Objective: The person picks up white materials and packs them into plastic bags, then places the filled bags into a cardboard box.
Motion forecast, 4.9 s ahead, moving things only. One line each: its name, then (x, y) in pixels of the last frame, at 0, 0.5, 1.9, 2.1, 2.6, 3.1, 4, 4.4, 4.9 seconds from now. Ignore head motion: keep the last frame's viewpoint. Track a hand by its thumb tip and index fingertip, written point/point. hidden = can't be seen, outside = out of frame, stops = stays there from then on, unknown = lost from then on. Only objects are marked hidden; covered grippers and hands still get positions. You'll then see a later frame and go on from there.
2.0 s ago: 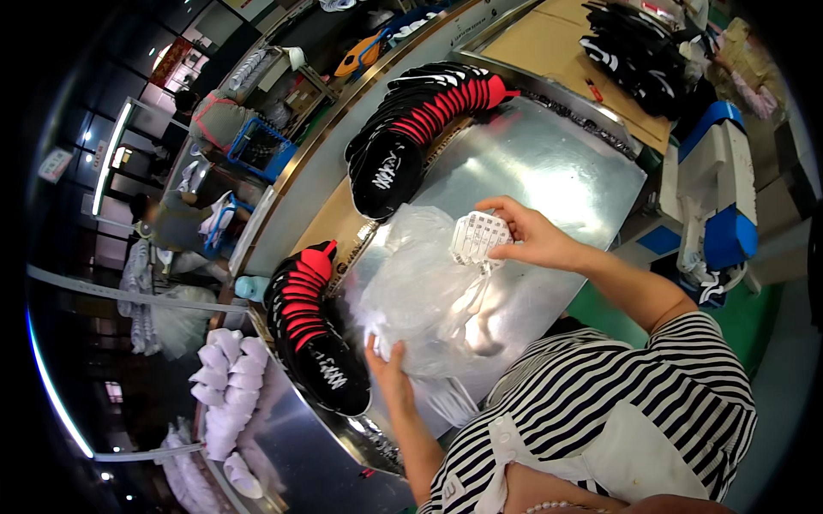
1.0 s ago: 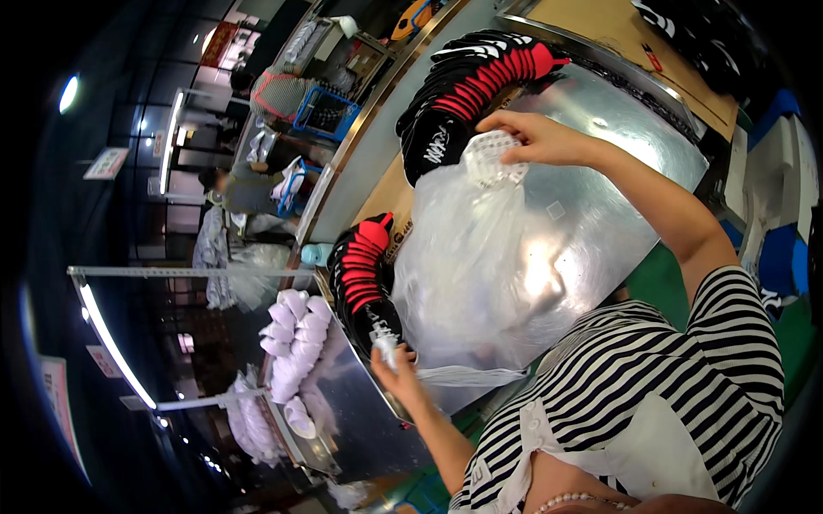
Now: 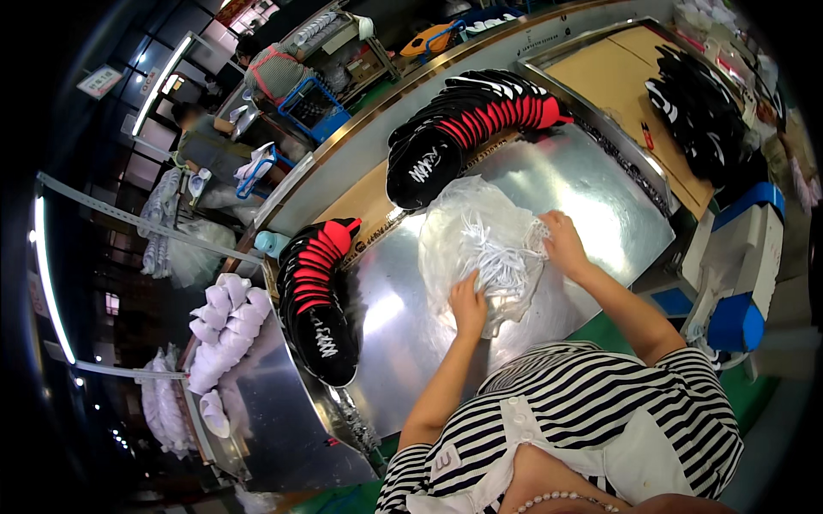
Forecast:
clear plastic bag with a label, for a small lace bundle: (478, 244) (477, 237) outside outside outside (518, 513) (514, 416) (550, 409) (542, 409)
bundle of white shoelaces: (495, 257) (480, 282) hidden hidden hidden (550, 471) hidden hidden hidden
nearly empty clear plastic bag with handles: hidden hidden hidden hidden hidden hidden (480, 307) (480, 307) (494, 294)
left hand: (482, 291)/(476, 273) (469, 285)/(458, 274) outside outside outside outside (531, 413)/(512, 427) (558, 407)/(542, 407) (546, 410)/(535, 410)
right hand: (549, 239)/(542, 218) (523, 171)/(523, 172) (436, 441)/(436, 449) (440, 439)/(447, 440) (445, 475)/(436, 474) (502, 463)/(529, 474) (518, 405)/(518, 405) (501, 313)/(487, 302) (515, 277)/(512, 278)

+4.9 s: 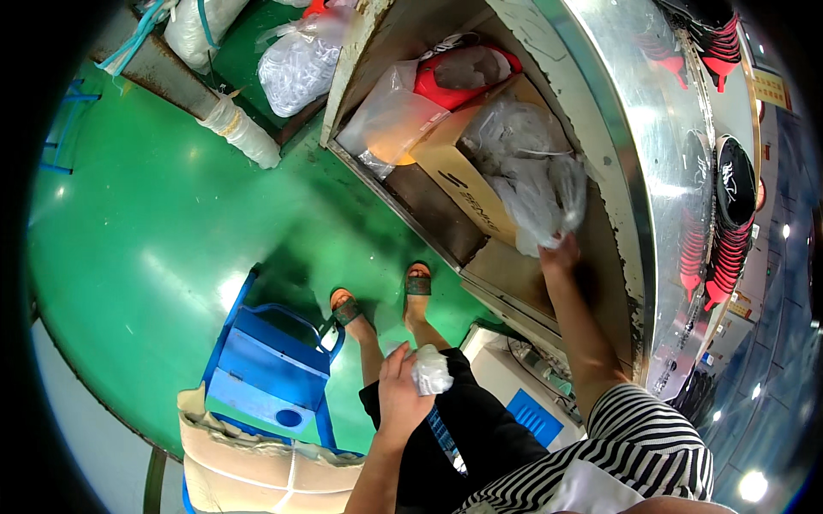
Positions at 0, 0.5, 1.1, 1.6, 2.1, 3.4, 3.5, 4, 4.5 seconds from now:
clear plastic bag with a label, for a small lace bundle: (430, 370) (495, 358) (447, 315) (415, 337) (396, 332) (382, 325) (391, 318) (376, 318) (363, 319)
nearly empty clear plastic bag with handles: (540, 199) (563, 228) (524, 252) (459, 294) (458, 328) (436, 320) (446, 316) (426, 308) (378, 290)
labelled translucent bag of white material: hidden hidden hidden (548, 149) (548, 149) (548, 149) (544, 164) (514, 184) (423, 288)
left hand: (433, 378)/(417, 357) (487, 375)/(501, 347) (510, 356)/(515, 344) (472, 390)/(476, 352) (445, 374)/(438, 359) (435, 371)/(423, 352) (442, 367)/(430, 349) (433, 362)/(421, 341) (414, 348)/(409, 331)
right hand: (569, 230)/(560, 223) (606, 268)/(595, 260) (554, 254)/(570, 232) (496, 377)/(497, 373) (539, 174)/(568, 165) (527, 231)/(529, 231) (548, 215)/(554, 206) (547, 193)/(546, 182) (424, 362)/(418, 352)

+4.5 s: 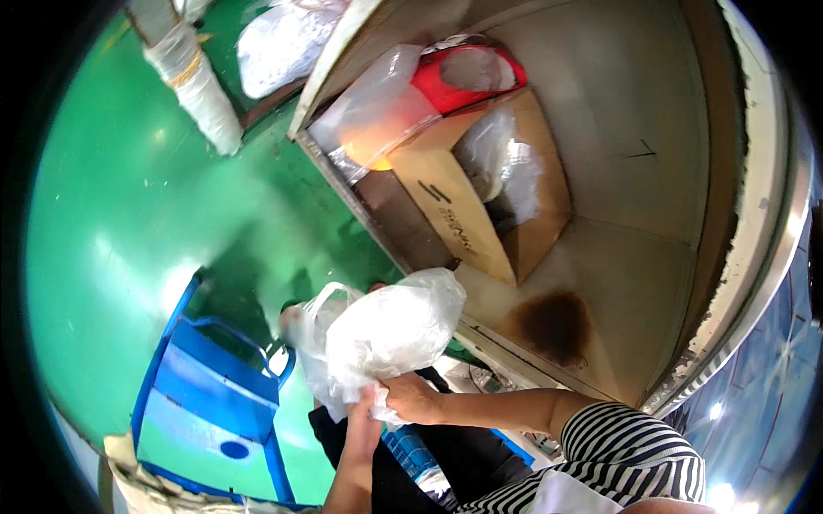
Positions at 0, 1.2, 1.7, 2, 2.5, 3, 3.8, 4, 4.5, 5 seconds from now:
clear plastic bag with a label, for a small lace bundle: (312, 353) (325, 376) (369, 385) (377, 390) (376, 388) (380, 388) (390, 390) (384, 386) (351, 393) (321, 399)
nearly empty clear plastic bag with handles: (332, 321) (327, 336) (316, 341) (323, 337) (319, 335) (326, 332) (335, 329) (320, 336) hidden hidden
labelled translucent bag of white material: (396, 328) (554, 438) (737, 150) stops
large knotted bag of white laces: (502, 161) (502, 161) (502, 161) (502, 161) (493, 162) (551, 193) (481, 255) (438, 222) (336, 324) (343, 329)
left hand: (374, 390)/(366, 368) (368, 386)/(361, 367) (357, 380)/(344, 361) (357, 382)/(342, 360) (354, 380)/(338, 362) (361, 376)/(349, 353) (369, 380)/(355, 358) (357, 378)/(344, 357) (353, 384)/(358, 365) (368, 386)/(352, 366)
right hand: (385, 403)/(378, 393) (665, 422)/(637, 361) (658, 443)/(669, 406) (515, 215)/(521, 207) (515, 193)/(519, 189) (609, 241)/(601, 236) (574, 299)/(573, 275) (546, 300)/(549, 264) (390, 403)/(367, 394) (491, 251)/(514, 233)

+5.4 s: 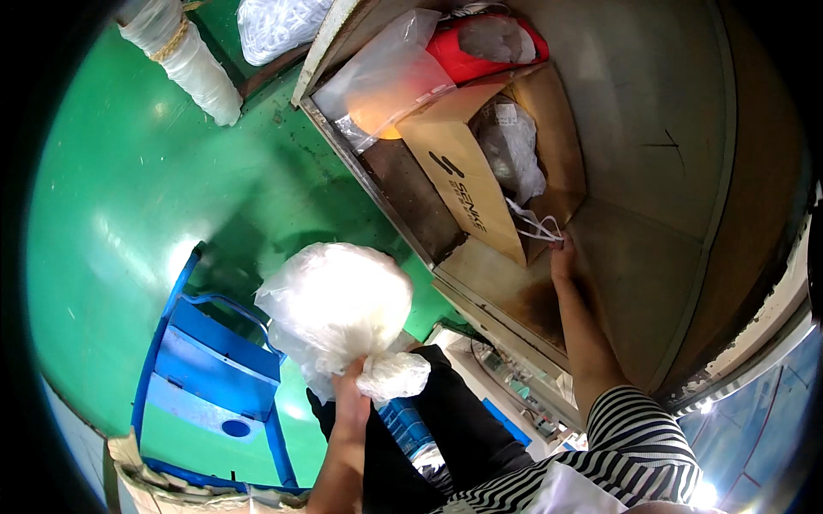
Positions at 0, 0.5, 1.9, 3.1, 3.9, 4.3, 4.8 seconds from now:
large knotted bag of white laces: (338, 306) (335, 301) hidden (762, 282) stops
loose translucent bag with some white laces: (512, 148) (519, 141) hidden (738, 390) (786, 393) stops
right hand: (545, 242)/(544, 233) (528, 188)/(531, 175) unknown

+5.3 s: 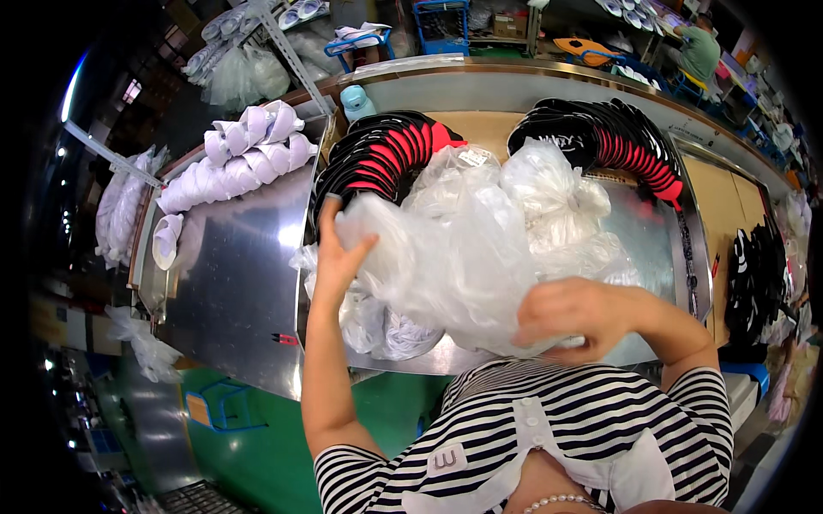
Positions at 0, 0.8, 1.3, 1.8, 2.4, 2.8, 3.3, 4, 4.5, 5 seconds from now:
nearly empty clear plastic bag with handles: (457, 270) (517, 222) (451, 101) (457, 96) (460, 179) (448, 172) (461, 118) (550, 202) (525, 183) (436, 200)
left hand: (373, 244)/(350, 214) (413, 151)/(429, 137) outside outside unknown
right hand: (550, 348)/(524, 337) (695, 123)/(668, 99) (709, 36)/(695, 28) (680, 5)/outside outside outside (555, 186)/(541, 92) (537, 175)/(509, 154) (558, 228)/(541, 224) (481, 264)/(478, 228)

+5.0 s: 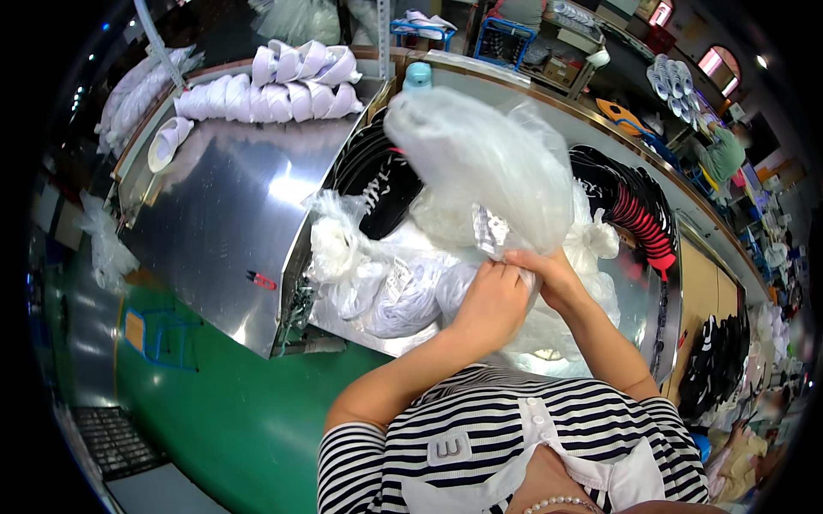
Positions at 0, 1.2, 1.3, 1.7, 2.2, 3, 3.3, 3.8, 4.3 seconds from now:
nearly empty clear plastic bag with handles: (489, 186) (507, 216) (428, 326) (498, 271) (471, 256) (488, 250) (498, 250) (501, 252) (497, 246)
left hand: (517, 305)/(527, 284) (510, 341)/(526, 308) (484, 297)/(493, 269) (466, 279)/(469, 246) (462, 259)/(464, 239) (470, 246)/(482, 227) (490, 251)/(495, 233) (487, 262)/(496, 237) (494, 265)/(512, 248)
right hand: (517, 256)/(513, 226) (559, 222)/(528, 184) (518, 298)/(486, 273) (500, 281)/(491, 259) (482, 252)/(478, 229) (494, 264)/(490, 242) (502, 264)/(503, 244) (504, 263)/(501, 239) (499, 298)/(493, 280)

